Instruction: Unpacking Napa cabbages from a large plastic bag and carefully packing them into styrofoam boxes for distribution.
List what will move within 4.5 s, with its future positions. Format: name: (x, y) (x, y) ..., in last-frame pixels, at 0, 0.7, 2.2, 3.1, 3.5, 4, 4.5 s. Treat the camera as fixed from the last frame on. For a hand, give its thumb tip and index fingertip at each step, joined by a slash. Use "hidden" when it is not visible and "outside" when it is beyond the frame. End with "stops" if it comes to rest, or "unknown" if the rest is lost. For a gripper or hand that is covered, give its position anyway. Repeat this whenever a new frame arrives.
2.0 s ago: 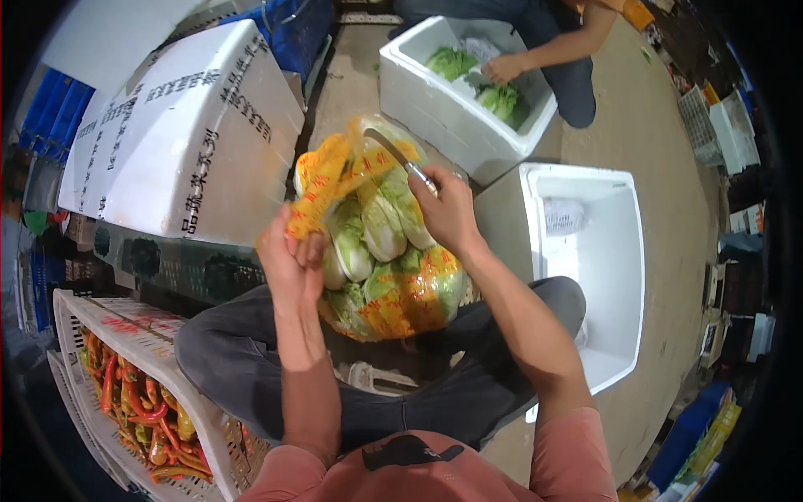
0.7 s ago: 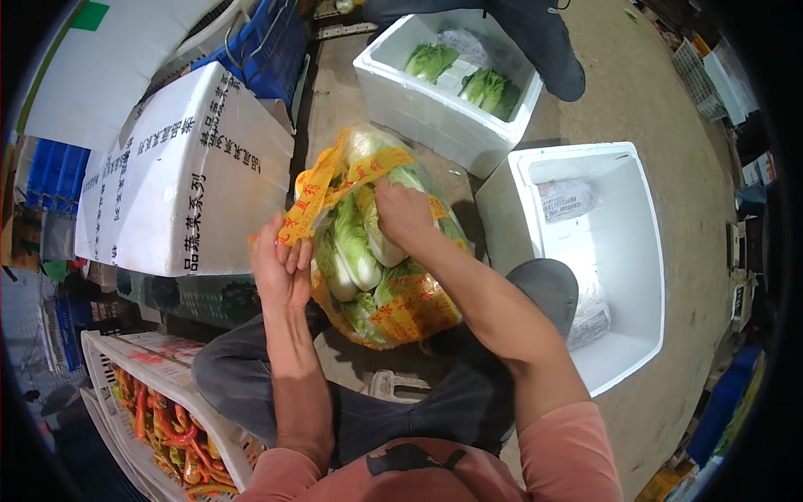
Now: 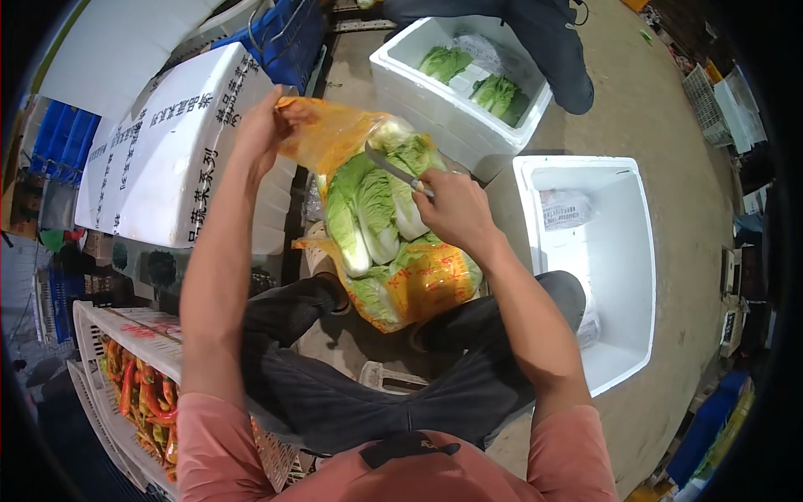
curved knife with wooden handle: (408, 178) (407, 209) (339, 220) (332, 204) (363, 224) (514, 218) (511, 216)
orange-printed plastic cabbage bag: (389, 226) (390, 224) (382, 219) (384, 218) (392, 215) (412, 213) (409, 242)
left hand: (279, 90)/(295, 102) (361, 162)/(327, 139) (316, 175)/(308, 179) (313, 169)/(307, 164) (323, 119)/(319, 131) (349, 95)/(347, 101) (336, 174)/(342, 182)
right hand: (423, 197)/(430, 196) (421, 227)/(429, 217) (332, 230)/(338, 246) (328, 213)/(336, 225) (366, 242)/(379, 255) (504, 239)/(520, 252) (502, 232)/(519, 246)

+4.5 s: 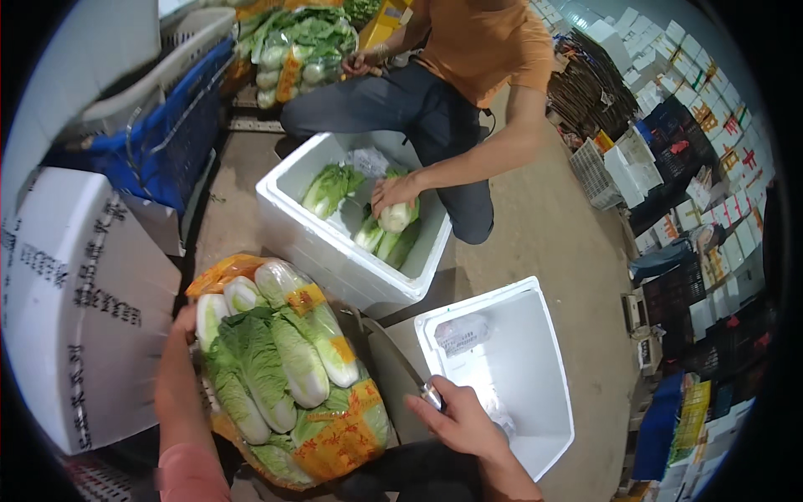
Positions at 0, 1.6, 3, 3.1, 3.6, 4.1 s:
curved knife with wooden handle: (418, 380) (381, 439) (401, 419) (387, 409) hidden hidden
orange-printed plastic cabbage bag: (291, 374) (286, 377) (287, 392) (292, 387) (303, 348) (286, 338)
left hand: (204, 302)/(211, 310) (336, 449)/(325, 451) (306, 446)/(282, 414) (298, 432)/(257, 408) (331, 465)/(290, 429) (295, 439)/(280, 416)
right hand: (412, 402)/(431, 407) (387, 458)/(403, 446) (399, 443)/(400, 434) (388, 434)/(391, 425) unknown

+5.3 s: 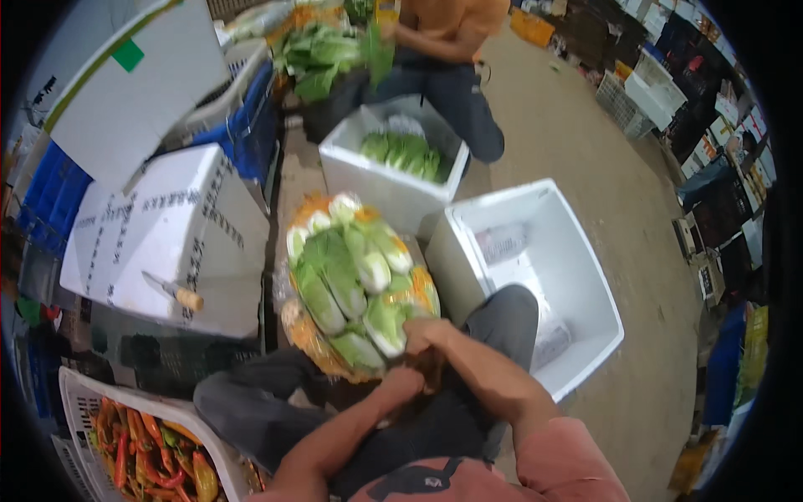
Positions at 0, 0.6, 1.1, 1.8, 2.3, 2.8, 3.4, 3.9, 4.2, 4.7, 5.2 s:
slender pale napa cabbage: (316, 296) (316, 296) (316, 296) (316, 296) (316, 296) (312, 288) (312, 279) (311, 283) (305, 281) (395, 231) (601, 237)
large dark-leafed napa cabbage: (340, 272) (340, 272) (340, 272) (340, 272) (340, 272) (336, 264) (338, 257) (337, 259) (334, 257) (473, 189) (610, 225)
left hand: (419, 385)/(414, 384) (408, 355)/(408, 356) (387, 346)/(373, 351) (404, 335)/(395, 340) (410, 326)/(402, 327) (340, 315)/(314, 319) (345, 302)/(322, 301) (316, 287)/(323, 284) (319, 290)/(320, 280) (376, 291)/(361, 239) (589, 276)/(577, 256)
right hand: (414, 350)/(413, 343) (418, 317)/(446, 306) (549, 259)/(562, 250) (532, 326)/(543, 324) (400, 306)/(408, 287) (344, 303)/(354, 300) (342, 290)/(358, 288) (334, 289)/(358, 288) (340, 289)/(358, 290) (444, 297)/(485, 212) (592, 265)/(594, 243)

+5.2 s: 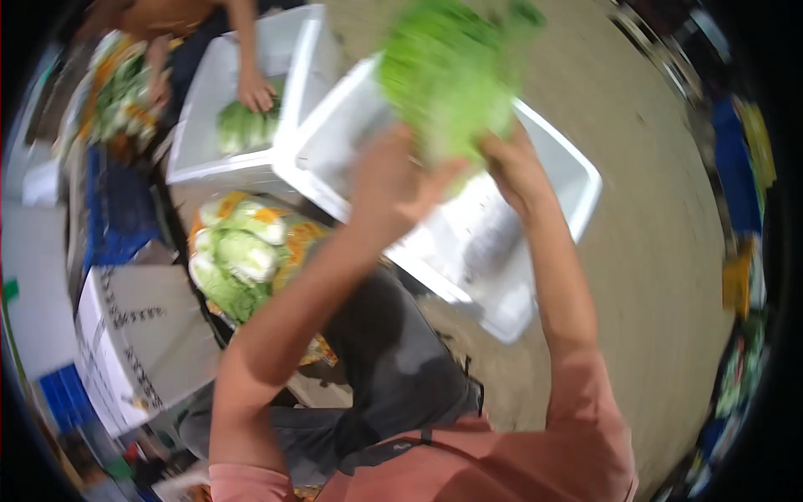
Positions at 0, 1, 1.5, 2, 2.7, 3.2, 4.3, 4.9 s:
slender pale napa cabbage: (442, 100) (425, 218) (422, 248) (417, 250) hidden hidden (427, 246) (427, 246)
large dark-leafed napa cabbage: (458, 69) (433, 193) (436, 213) (432, 213) (427, 198) (427, 198) (427, 198) (428, 209)
left hand: (461, 165)/(434, 140) (234, 297)/(233, 288) (273, 329)/(268, 322) (260, 333)/(256, 328) (285, 290)/(276, 303) (267, 260)/(276, 274) (267, 250)/(273, 257) (273, 254)/(258, 275)
right hand: (474, 137)/(477, 98) (442, 218)/(440, 197) (439, 252)/(460, 220) (392, 240)/(400, 221) (302, 179)/(303, 159) (292, 249)/(276, 212) (453, 219)/(478, 185) (410, 234)/(428, 199)

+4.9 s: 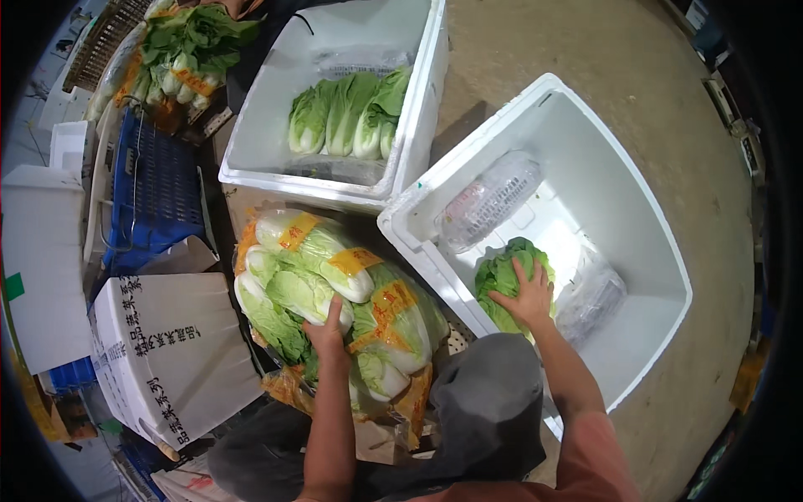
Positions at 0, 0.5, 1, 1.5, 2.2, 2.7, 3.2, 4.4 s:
plump pale napa cabbage: (309, 296) (309, 291) (300, 302) (588, 250) (546, 270) (530, 279) stops
long leafy napa cabbage: (339, 265) (339, 265) (339, 265) (339, 265) (335, 264) (333, 256) (340, 229) (547, 229)
left hand: (338, 298)/(312, 308) (328, 296)/(317, 297) (328, 330)/(311, 301) (363, 268)/(319, 247) (351, 269)/(344, 267) (377, 270)/(361, 277) (386, 246)/(344, 243) (452, 316)/(413, 239)
right hand: (492, 297)/(518, 259) (492, 297)/(511, 266) (450, 298)/(460, 232) (564, 262)/(588, 214) (542, 296)/(553, 255) (553, 264)/(579, 241) (512, 293)/(532, 228) (538, 287)/(531, 218)

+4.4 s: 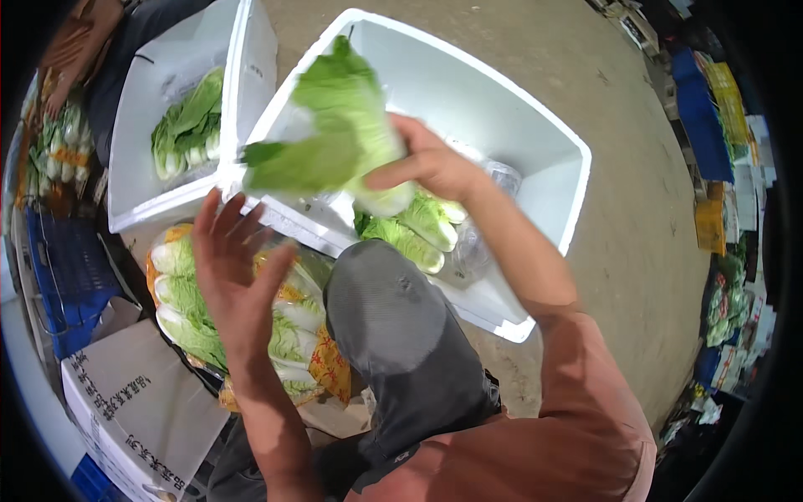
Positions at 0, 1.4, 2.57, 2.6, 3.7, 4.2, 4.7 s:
long leafy napa cabbage: (351, 132) (438, 168) stops
white-stemmed napa cabbage: hidden (182, 337) (198, 334) (199, 333) (399, 120) (442, 138) (434, 147)
left hand: (286, 248)/(227, 196) (197, 320)/(180, 324) (166, 282)/(162, 289) (167, 283)/(162, 293) (201, 270)/(127, 211) (162, 323)/(145, 322) (176, 324)/(163, 322)
right hand: (367, 188)/(343, 132) (394, 132)/(407, 92) (302, 373)/(283, 342) (300, 374)/(281, 343) (443, 97)/(439, 92) (473, 136)/(465, 142) (469, 137)/(484, 140)

